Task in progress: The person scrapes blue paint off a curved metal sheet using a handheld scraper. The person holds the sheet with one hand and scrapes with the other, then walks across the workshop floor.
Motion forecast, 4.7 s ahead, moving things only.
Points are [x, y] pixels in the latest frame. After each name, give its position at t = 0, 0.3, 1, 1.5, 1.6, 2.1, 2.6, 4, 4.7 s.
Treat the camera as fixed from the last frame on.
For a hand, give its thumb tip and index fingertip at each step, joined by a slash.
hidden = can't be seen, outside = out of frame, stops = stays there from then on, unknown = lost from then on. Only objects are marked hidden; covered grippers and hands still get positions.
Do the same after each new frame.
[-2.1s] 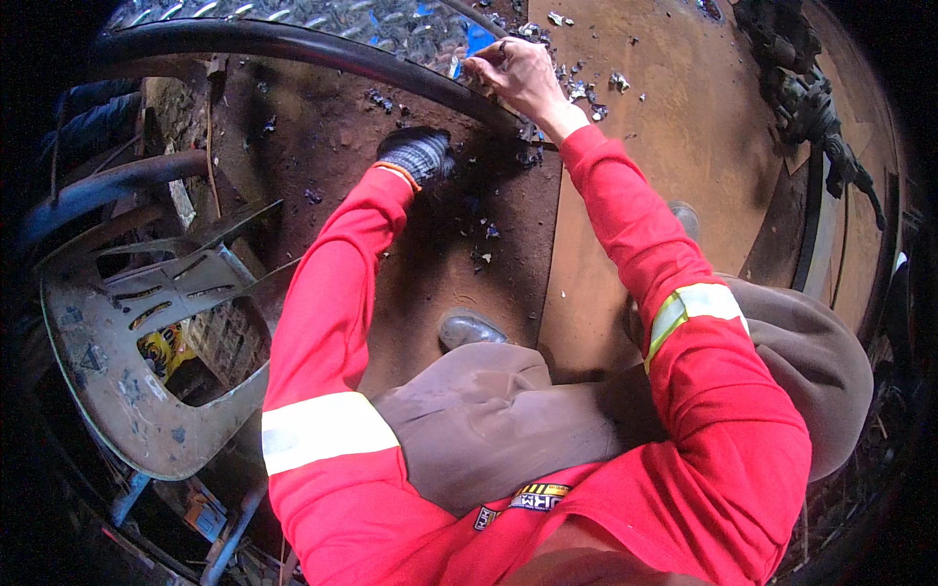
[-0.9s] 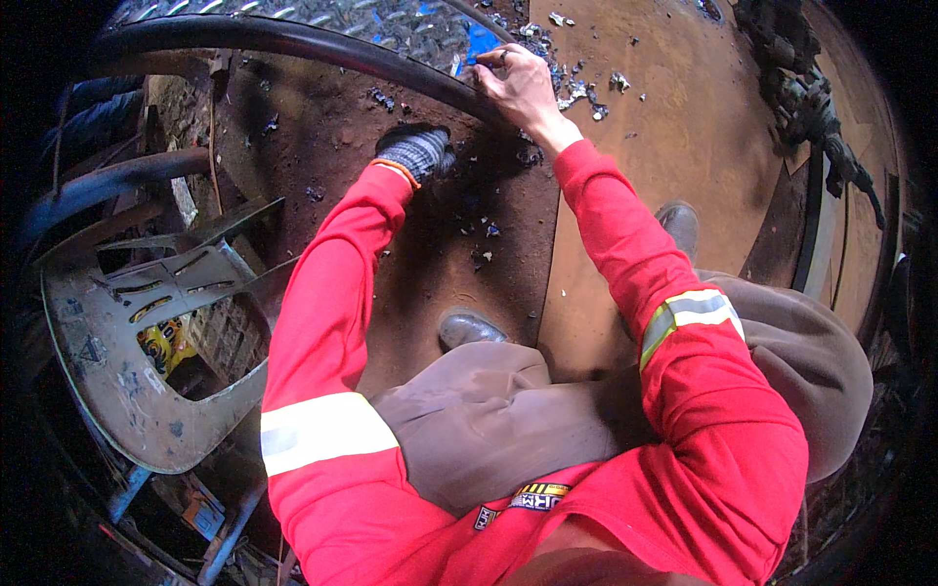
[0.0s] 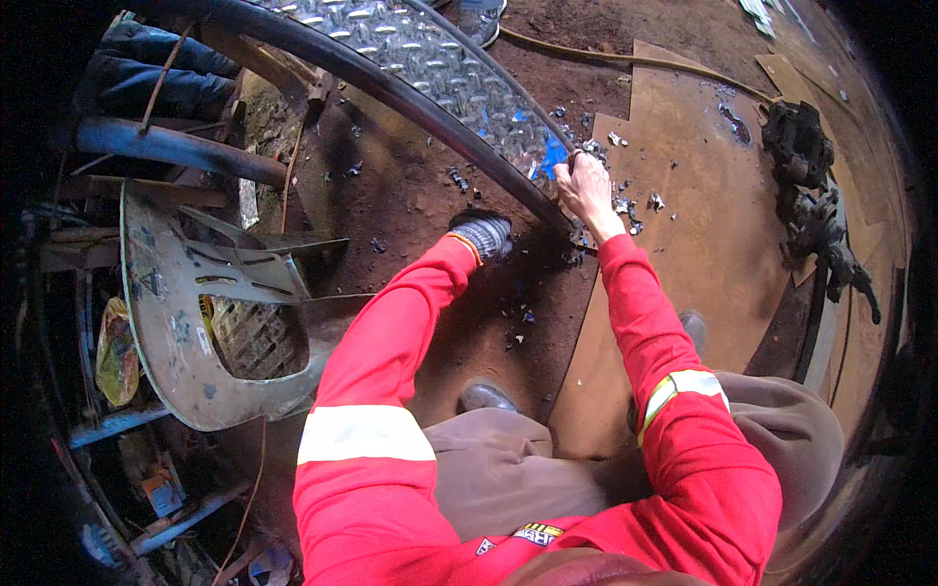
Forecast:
left hand: [506, 247]/[497, 237] [501, 246]/[494, 233] [490, 240]/[484, 232] [489, 239]/[485, 231] [489, 238]/[484, 229] [487, 239]/[482, 231] stops
right hand: [563, 163]/[571, 171] [519, 128]/[528, 130] outside outside outside/[418, 2] [417, 1]/outside [411, 4]/[408, 4] [408, 14]/[417, 9] [411, 5]/[408, 9]

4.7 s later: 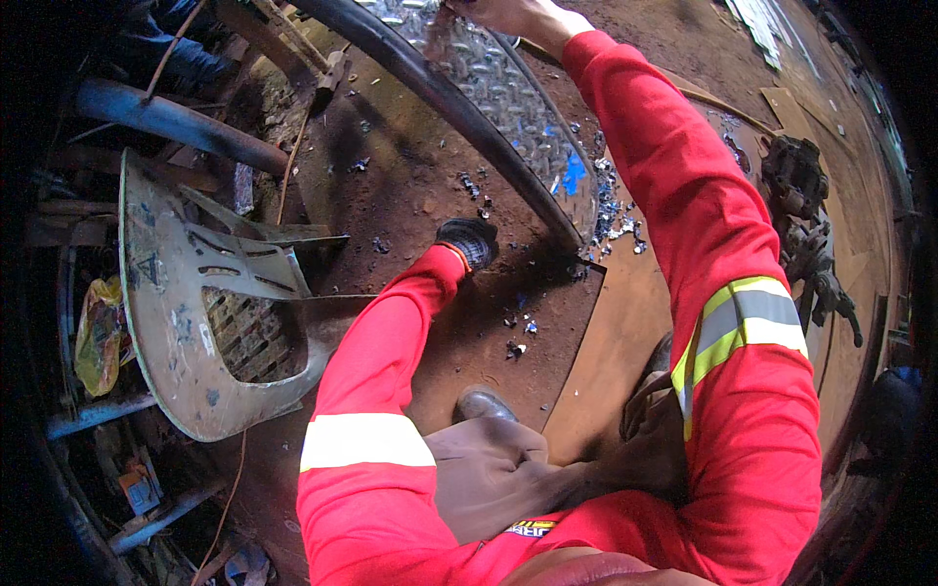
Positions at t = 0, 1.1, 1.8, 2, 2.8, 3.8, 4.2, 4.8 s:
small scraper with dark gray handle: hidden hidden hidden hidden hidden [528, 341] [602, 337] [589, 342]
left hand: [491, 244]/[485, 239] [492, 249]/[483, 241] [490, 245]/[481, 241] [488, 244]/[479, 240] [495, 237]/[484, 228] [515, 299]/[495, 300] [562, 321]/[550, 318] [561, 345]/[549, 338]
right hand: [463, 2]/[457, 5] outside [465, 4]/[476, 3] outside/[468, 4] outside [438, 19]/[431, 10] [448, 10]/[452, 2] [439, 9]/outside

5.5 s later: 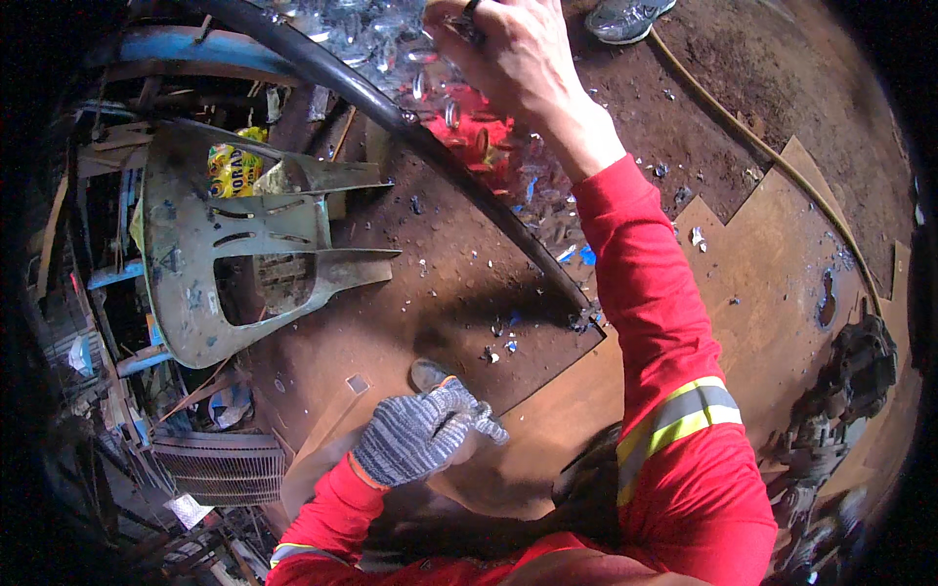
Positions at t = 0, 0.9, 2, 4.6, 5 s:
small scraper with dark gray handle: [490, 428] [494, 433] [485, 426] [459, 481] [459, 472]
left hand: [463, 422]/[464, 406] [470, 423]/[471, 410] [468, 422]/[475, 399] [436, 465]/[430, 454] [428, 457]/[430, 440]
right hand: [442, 18]/[444, 0] [456, 41]/[470, 17] [429, 40]/[443, 33] outside outside

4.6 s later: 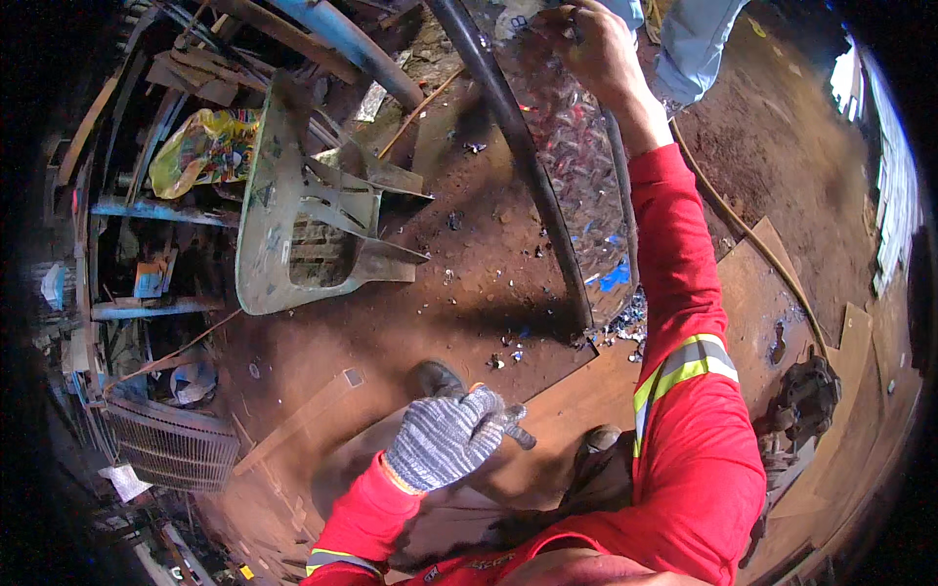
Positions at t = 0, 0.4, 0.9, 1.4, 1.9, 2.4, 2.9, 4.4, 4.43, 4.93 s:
left hand: [497, 419]/[493, 409] [491, 412]/[492, 399] [496, 413]/[491, 404] [493, 417]/[493, 403] [502, 419]/[498, 409] [504, 419]/[500, 411] [505, 417]/[499, 406] [492, 418]/[489, 401] [493, 417]/[489, 401] [478, 423]/[472, 410]
right hand: [559, 24]/[547, 11] [535, 44]/[540, 34] [535, 26]/[544, 14] [578, 40]/[574, 23] [541, 40]/[563, 36] [606, 9]/[622, 17] outside outside outside outside

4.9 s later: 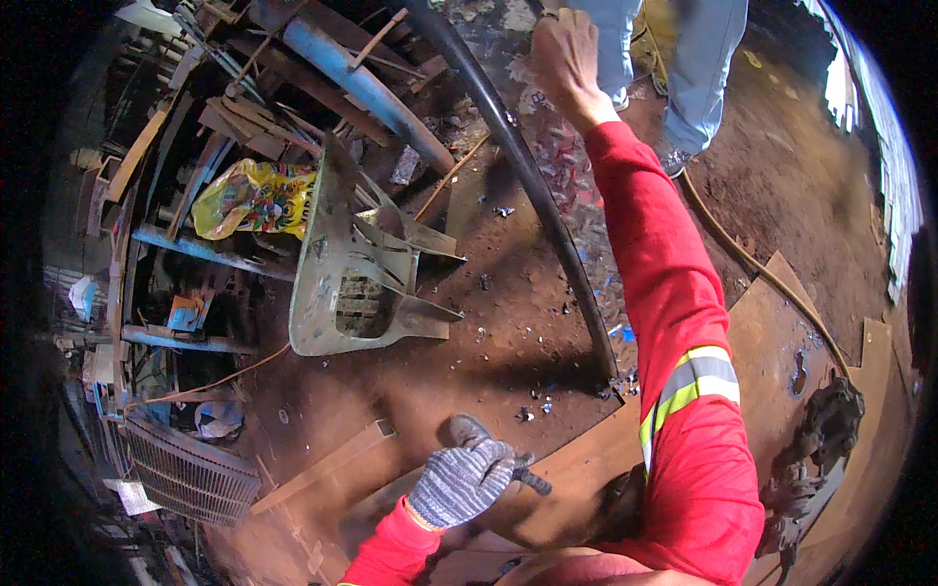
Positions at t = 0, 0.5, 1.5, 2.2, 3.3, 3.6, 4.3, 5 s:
small scraper with dark gray handle: [532, 481] [540, 494] [525, 484] [519, 467] [509, 453] [511, 446] [520, 439] [519, 442]
left hand: [509, 465]/[504, 453] [520, 470]/[519, 455] [507, 431]/[506, 418] [500, 420]/[500, 404] [484, 405]/[484, 389] [489, 403]/[488, 386] [499, 397]/[498, 382] [499, 396]/[499, 381]
right hand: [539, 45]/[544, 35] [542, 43]/[551, 32] outside [559, 40]/[560, 33] [548, 38]/[545, 30] [548, 39]/[547, 33] [549, 35]/[556, 29] outside

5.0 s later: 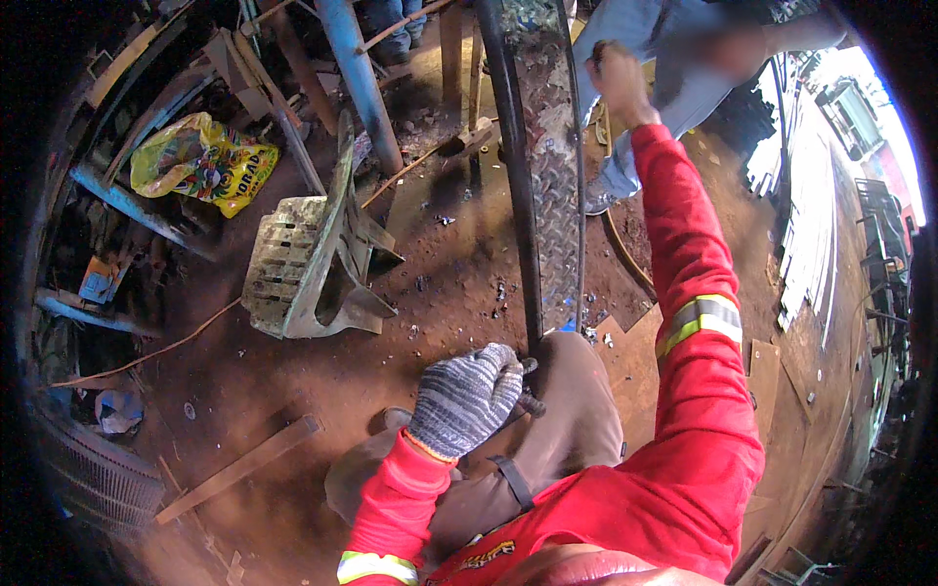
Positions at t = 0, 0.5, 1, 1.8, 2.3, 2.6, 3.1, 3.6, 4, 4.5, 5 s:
right hand: [585, 64]/[593, 60] [572, 107]/[575, 98] [563, 104]/[577, 104] [559, 105]/[574, 107] [603, 93]/[616, 96] [600, 98]/[606, 106] [563, 105]/[576, 109] [616, 82]/[629, 89] [575, 105]/[575, 95] [570, 100]/[577, 96] [569, 85]/[573, 83]

